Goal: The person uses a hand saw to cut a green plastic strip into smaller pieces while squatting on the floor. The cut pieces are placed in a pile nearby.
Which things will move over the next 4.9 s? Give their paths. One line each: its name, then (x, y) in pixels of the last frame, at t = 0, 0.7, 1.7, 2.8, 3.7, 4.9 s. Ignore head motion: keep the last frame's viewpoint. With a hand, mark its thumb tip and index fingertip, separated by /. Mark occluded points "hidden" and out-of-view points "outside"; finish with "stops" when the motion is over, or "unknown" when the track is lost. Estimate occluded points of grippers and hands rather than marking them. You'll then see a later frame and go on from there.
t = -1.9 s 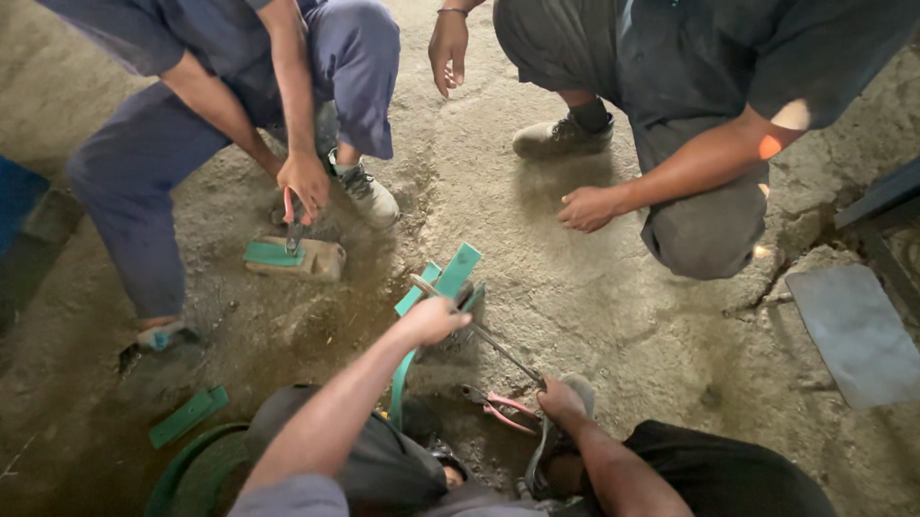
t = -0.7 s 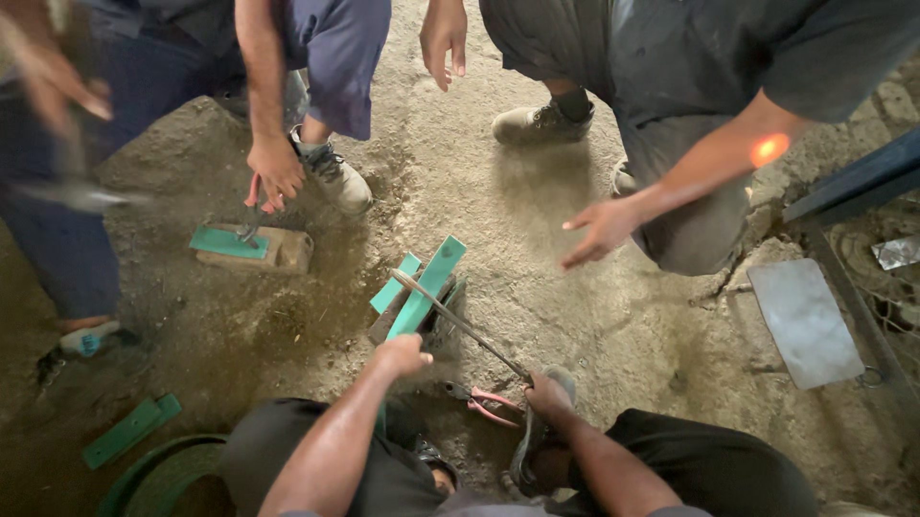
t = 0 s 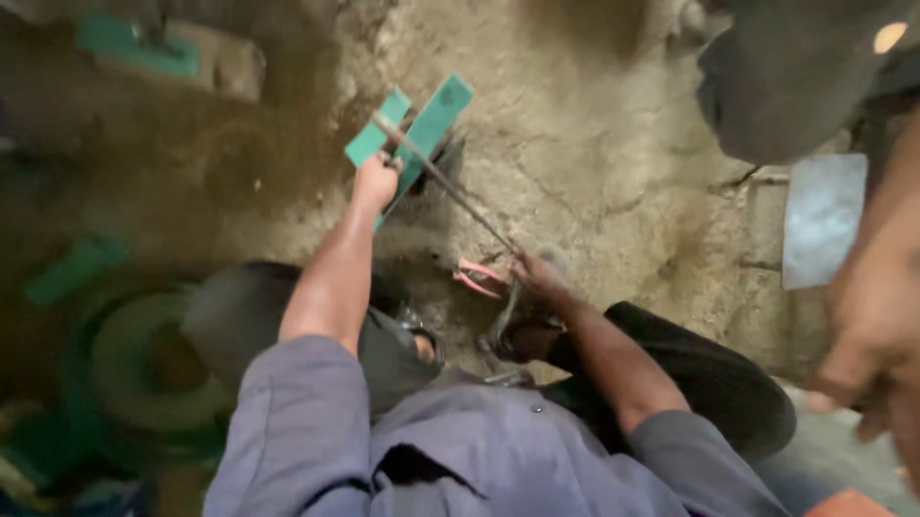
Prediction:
long green plastic strip: (414, 151) (411, 163) (413, 160) (422, 186) (441, 191) (408, 157)
long-handled metal shears: (448, 187) (443, 197) (440, 183) (443, 196) (478, 217) (447, 197)
left hand: (399, 158)/(389, 163) (403, 162)/(400, 165) (409, 175)/(404, 173) (423, 191)/(420, 187) (426, 206)/(424, 188) (402, 174)/(396, 158)
right hand: (506, 263)/(514, 248) (510, 274)/(506, 261) (497, 260)/(505, 256) (509, 268)/(518, 266) (509, 100)/(499, 111) (520, 278)/(523, 272)

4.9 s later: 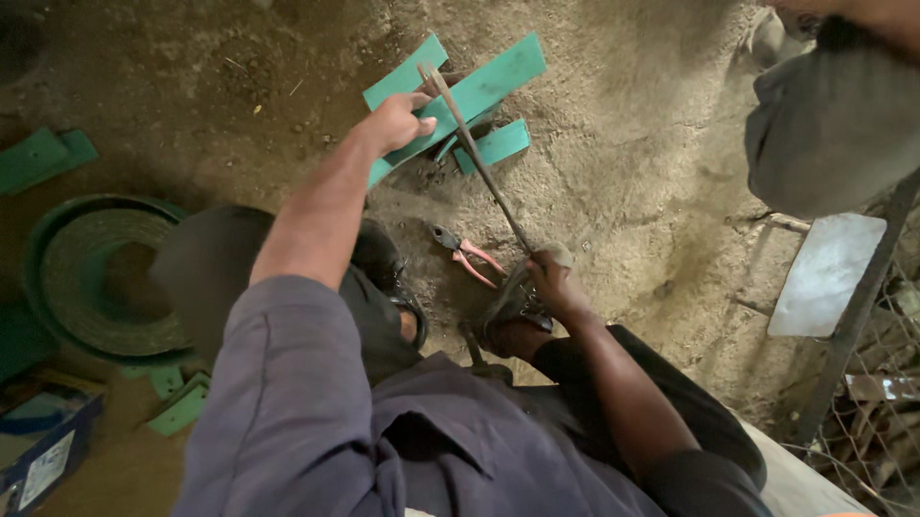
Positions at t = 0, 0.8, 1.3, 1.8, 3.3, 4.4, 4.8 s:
long green plastic strip: (453, 109) (449, 112) (442, 113) (462, 114) (461, 125) (487, 203) (451, 173)
long-handled metal shears: (479, 162) (469, 164) (467, 161) (477, 154) (466, 153) (465, 138) (478, 128)
left hand: (438, 124)/(434, 104) (432, 128)/(426, 110) (429, 118)/(427, 118) (440, 125)/(431, 122) (446, 132)/(441, 127) (499, 194)/(489, 185) (454, 202)/(451, 183)
right hand: (531, 264)/(533, 258) (514, 257)/(525, 244) (516, 256)/(520, 243) (520, 245)/(525, 237) (519, 247)/(520, 219) (516, 228)/(519, 214) (507, 142)/(502, 151)

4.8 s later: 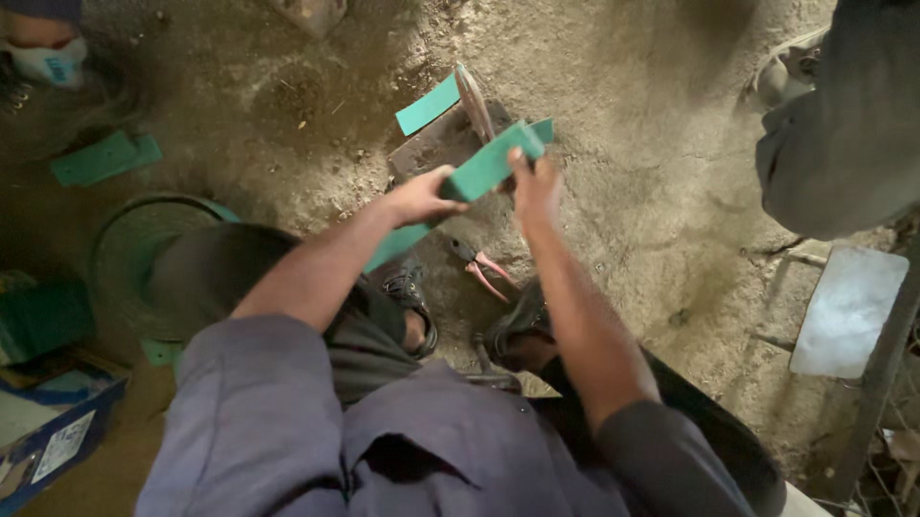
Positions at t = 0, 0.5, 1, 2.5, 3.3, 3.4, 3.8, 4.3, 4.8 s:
long green plastic strip: (463, 184) (444, 51) (466, 119) (478, 122) (488, 131) (480, 118) (470, 122) (476, 140) (466, 137)
long-handled metal shears: (489, 144) (500, 176) (501, 185) (477, 188) (490, 182) (482, 175) (476, 169) (484, 183) (485, 179)
left hand: (464, 210)/(462, 193) (430, 68)/(420, 69) (448, 131)/(443, 121) (455, 130)/(452, 122) (460, 137)/(456, 131) (460, 137)/(459, 129) (461, 144)/(453, 136) (466, 149)/(459, 139) (467, 145)/(463, 134)
right hand: (515, 156)/(511, 166) (527, 273)/(543, 258) (546, 287)/(554, 282) (526, 272)/(529, 260) (531, 253)/(530, 233) (527, 259)/(528, 239) (517, 249)/(524, 226) (524, 274)/(529, 244) (528, 281)/(530, 245)

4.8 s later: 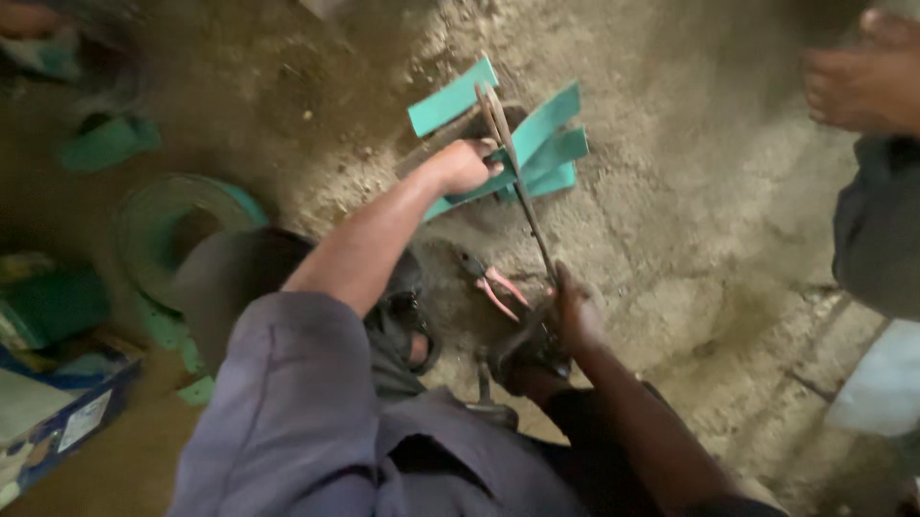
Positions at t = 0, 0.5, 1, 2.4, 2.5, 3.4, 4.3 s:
long green plastic strip: (503, 158) (518, 151) (527, 266) (503, 278) (516, 294) (544, 300) (530, 291)
long-handled metal shears: (520, 187) (518, 179) (520, 181) (534, 266) stops
left hand: (503, 169)/(500, 152) (504, 174)/(496, 157) (553, 258)/(551, 235) (387, 219)/(390, 170) (325, 191)/(307, 143) (225, 199)/(166, 172) (639, 412)/(771, 356)
right hand: (553, 310)/(560, 271) (552, 277)/(556, 248) (546, 271)/(554, 252) (669, 203)/(681, 170) (691, 239)/(699, 212) (727, 308)/(748, 294) (696, 295)/(706, 270)

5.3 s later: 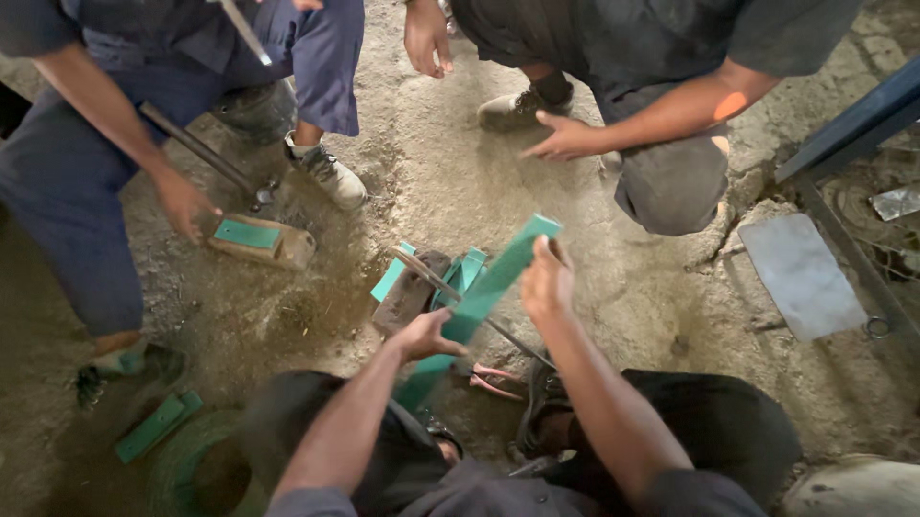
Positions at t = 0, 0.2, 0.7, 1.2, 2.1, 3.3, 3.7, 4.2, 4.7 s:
long green plastic strip: (471, 310) (456, 285) (473, 237) (455, 252) (414, 256) (411, 285) (420, 272) (421, 265) (416, 265)
long-handled metal shears: (486, 319) (486, 319) (486, 319) (486, 319) (471, 308) stops
left hand: (466, 348)/(459, 305) (447, 324)/(446, 307) (405, 267)/(401, 261) (444, 279)/(442, 276) (411, 279)/(410, 278) (415, 292)/(413, 297) (415, 293)/(414, 298) (416, 289)/(413, 295) (414, 285)/(411, 292)
right hand: (540, 237)/(539, 230) (519, 217)/(519, 209) (551, 206)/(543, 203) (550, 198)/(545, 189) (500, 327)/(501, 331) (395, 231)/(405, 151) (456, 238)/(453, 156) (587, 255)/(625, 222) (627, 176)/(610, 141)

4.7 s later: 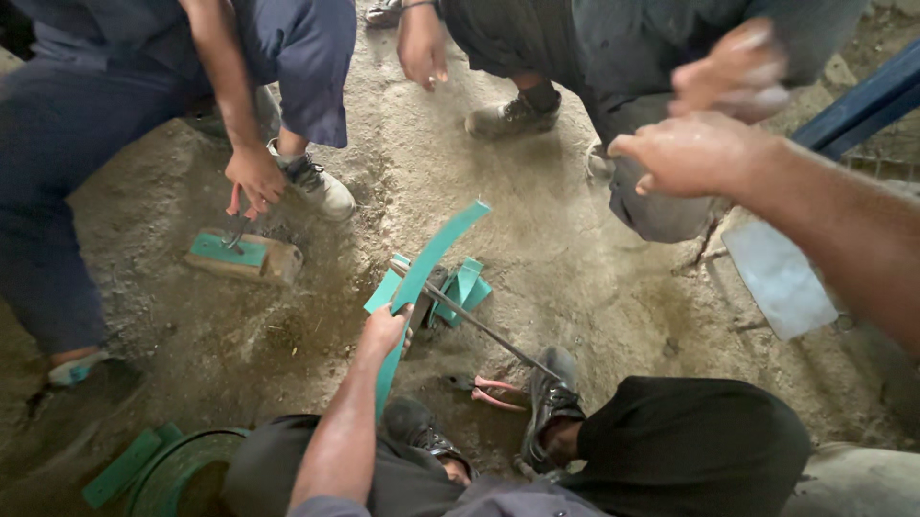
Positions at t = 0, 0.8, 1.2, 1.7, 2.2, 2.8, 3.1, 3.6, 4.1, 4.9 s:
long green plastic strip: (411, 283) (421, 287) (418, 288) (417, 293) (408, 282) (445, 308) (461, 315) (456, 308) (407, 285) (426, 306)
left hand: (410, 305)/(407, 311) (420, 306)/(419, 314) (418, 308)/(416, 314) (417, 312)/(418, 315) (411, 305)/(410, 314) (443, 328)/(442, 326) (452, 342)/(455, 333) (450, 326)/(447, 330) (402, 300)/(405, 299) (417, 322)/(417, 333)
right hand: (643, 197)/(623, 160) (498, 134)/(508, 134) (569, 240)/(571, 189) (674, 207)/(655, 140) (602, 131)/(605, 3) (515, 287)/(513, 286) (519, 271)/(513, 273) (519, 266)/(510, 266) (524, 378)/(530, 372) (560, 403)/(569, 398)

